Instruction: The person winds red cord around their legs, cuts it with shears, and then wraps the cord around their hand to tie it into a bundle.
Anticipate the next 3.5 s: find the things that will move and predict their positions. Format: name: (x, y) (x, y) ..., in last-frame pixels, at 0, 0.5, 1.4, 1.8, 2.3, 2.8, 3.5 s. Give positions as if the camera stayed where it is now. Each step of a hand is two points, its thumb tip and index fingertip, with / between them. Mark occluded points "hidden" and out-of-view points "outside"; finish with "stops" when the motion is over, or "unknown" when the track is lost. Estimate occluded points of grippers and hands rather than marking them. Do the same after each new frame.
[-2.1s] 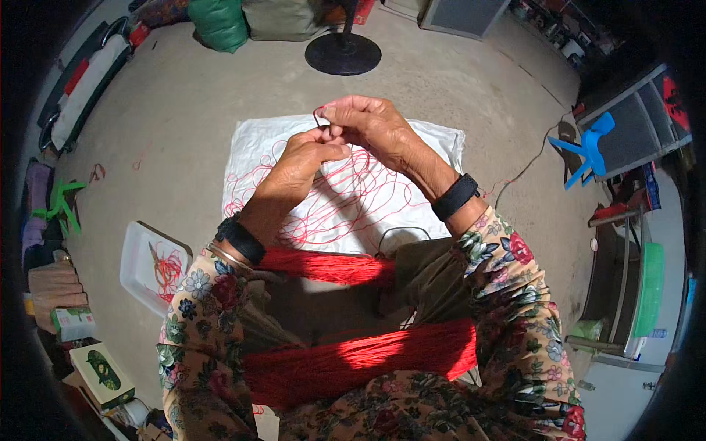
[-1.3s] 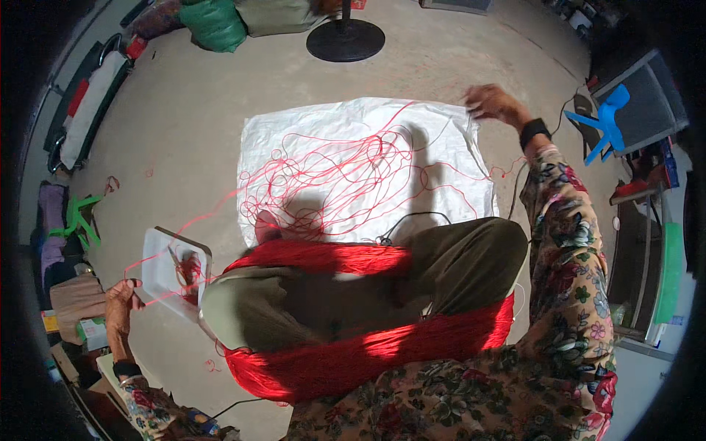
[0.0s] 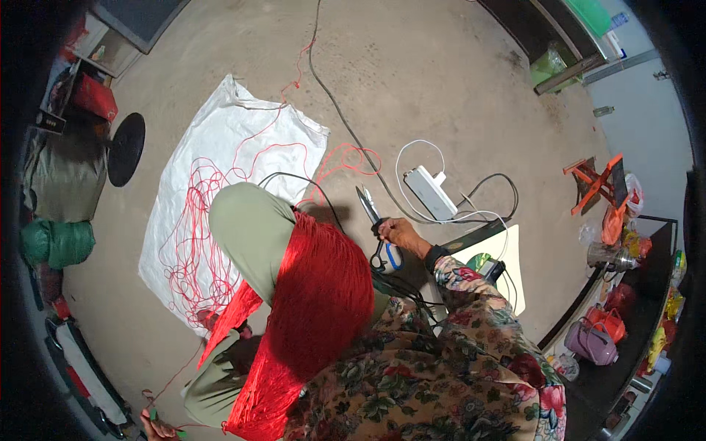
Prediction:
loose red cord: (199, 243) (192, 231) (195, 243) (199, 242) (177, 277) (147, 404) (146, 396)
left hand: (139, 415)/(145, 413) (144, 424)/(151, 424) (160, 424)/(167, 430) (169, 422)/(174, 424) (154, 427)/(154, 416) (137, 426)/(145, 416) (126, 411)/(132, 397)
right hand: (381, 232)/(378, 234) (336, 226)/(343, 228) (438, 222)/(437, 225) (491, 231)/(490, 236) (414, 147)/(413, 161) (179, 417)/(177, 407) (179, 432)/(178, 427)

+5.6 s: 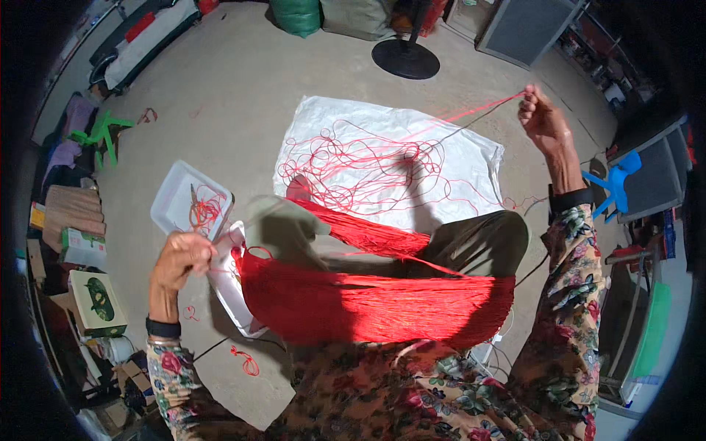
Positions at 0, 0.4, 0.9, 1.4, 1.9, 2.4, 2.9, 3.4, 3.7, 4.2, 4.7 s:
loose red cord: (364, 168) (379, 152) (404, 158) (404, 162) (433, 155) (416, 153) (415, 147) (398, 157) (386, 161) (357, 154) (350, 159)
left hand: (205, 250)/(210, 251) (196, 258)/(207, 266) (228, 213)/(231, 234) (330, 74)/(353, 78) (323, 44)/(332, 48) (310, 18)/(312, 21) (475, 153)/(473, 161) (172, 212)/(168, 220) (154, 236)/(161, 241) (231, 206)/(236, 203) (231, 213)/(240, 210)
right hand: (536, 85)/(527, 87) (572, 109)/(565, 111) (564, 117)/(556, 118) (462, 133)/(467, 154) (541, 207)/(533, 219) (540, 212)/(535, 215) (508, 117)/(498, 118) (531, 134)/(530, 137) (488, 149)/(488, 149) (438, 128)/(429, 131) (418, 172)/(411, 170)

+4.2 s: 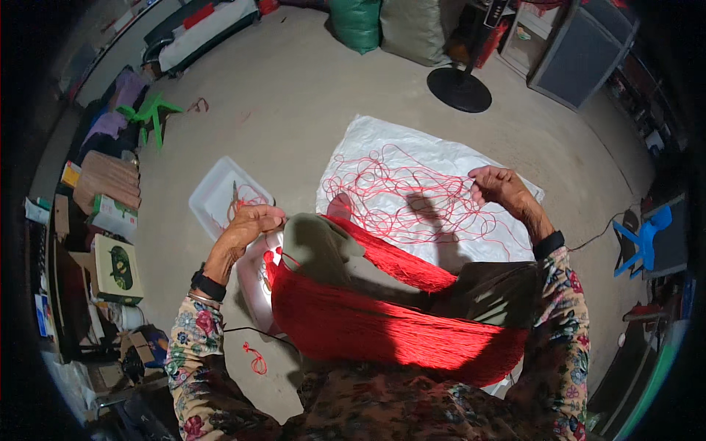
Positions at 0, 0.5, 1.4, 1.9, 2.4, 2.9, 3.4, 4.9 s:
loose red cord: (403, 193) (395, 193) (406, 187) (393, 188) (371, 186) (359, 188) (352, 189) (390, 180)
left hand: (278, 220)/(283, 218) (277, 226)/(285, 224) (286, 243)/(291, 231) (260, 245)/(266, 237) (284, 281)/(284, 257) (289, 237)/(297, 247) (301, 252)/(303, 245) (314, 188)/(321, 192)
right hand: (480, 176)/(472, 178) (456, 212)/(449, 209) (392, 241)/(388, 234) (376, 242)/(369, 229) (407, 234)/(403, 229) (420, 229)/(419, 225) (419, 229)/(416, 225) (405, 211)/(400, 211)

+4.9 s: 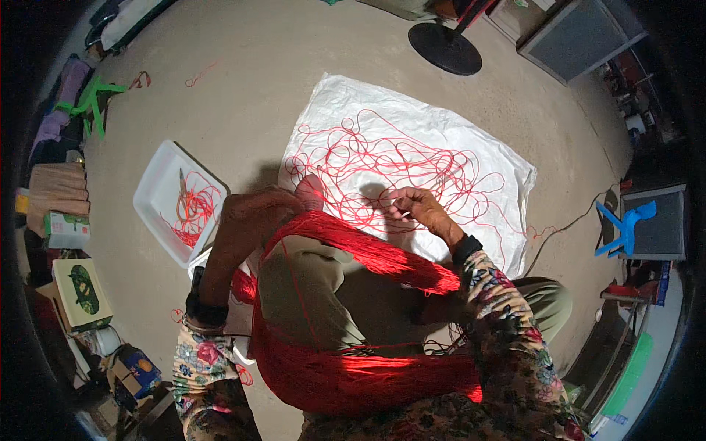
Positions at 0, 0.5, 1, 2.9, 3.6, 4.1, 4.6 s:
loose red cord: (386, 171) (387, 167) (389, 163) (409, 215) (428, 212) (485, 255) (474, 229)
left hand: (286, 203)/(296, 204) (206, 292)/(215, 291) (209, 302)/(217, 301) (353, 214)/(362, 209) (300, 251)/(339, 255) (454, 38)/(456, 46) (272, 24)/(282, 23)
right hand: (398, 202)/(391, 201) (387, 221)/(382, 211) (351, 222)/(348, 215) (527, 16)/(510, 16) (567, 100)/(559, 95) (560, 231)/(532, 228) (592, 212)/(581, 209)

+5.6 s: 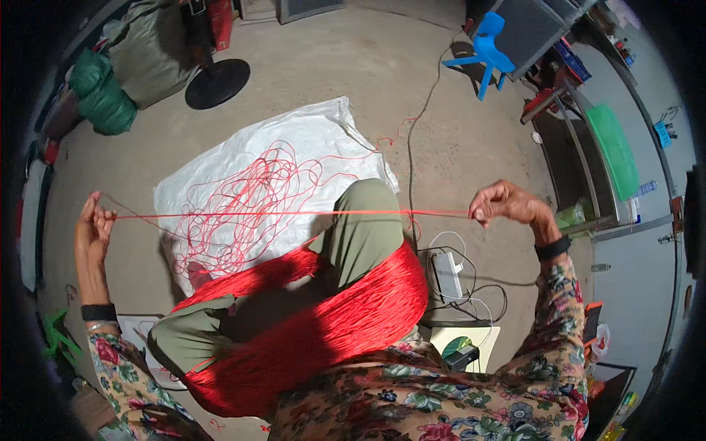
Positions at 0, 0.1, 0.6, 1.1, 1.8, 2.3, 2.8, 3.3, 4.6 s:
loose red cord: (248, 209) (243, 213) (235, 206) (190, 225) (194, 249) (195, 242) (192, 254) (218, 221) (191, 242)
left hand: (93, 198)/(98, 193) (91, 195)/(97, 188) (78, 231)/(85, 227) (255, 181)/(269, 170) (109, 370)/(114, 372) (88, 230)/(96, 227) (81, 245)/(87, 235) (126, 235)/(132, 238) (120, 378)/(124, 377)
right hand: (476, 213)/(472, 214) (470, 217)/(466, 218) (372, 156)/(370, 161) (281, 127)/(275, 137) (379, 72)/(377, 71) (249, 147)/(251, 153) (271, 205)/(277, 211) (363, 127)/(361, 135) (270, 135)/(270, 143)

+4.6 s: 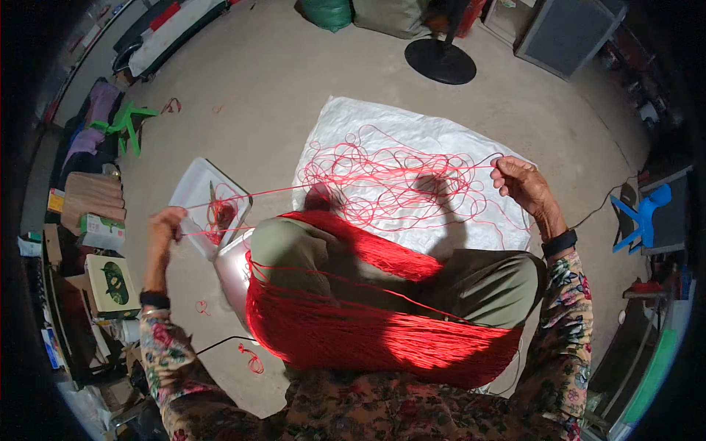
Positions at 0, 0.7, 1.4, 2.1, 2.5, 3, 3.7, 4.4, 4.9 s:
loose red cord: (386, 179) (393, 209) (375, 302) (417, 194) (472, 209) (391, 208) (366, 303) (419, 193) (399, 204)
left hand: (178, 210)/(183, 213) (121, 236)/(120, 240) outside (329, 124)/(332, 125) (451, 211)/(452, 213) (157, 239)/(158, 247) (135, 97)/(181, 64) (382, 142)/(386, 138) (368, 216)/(370, 216)
right hand: (502, 161)/(495, 164) (580, 173)/(574, 176) (448, 332)/(428, 323) (557, 228)/(550, 231) (555, 155)/(535, 152) (572, 176)/(565, 176) (470, 330)/(459, 325) (521, 193)/(511, 195) (585, 157)/(578, 151)

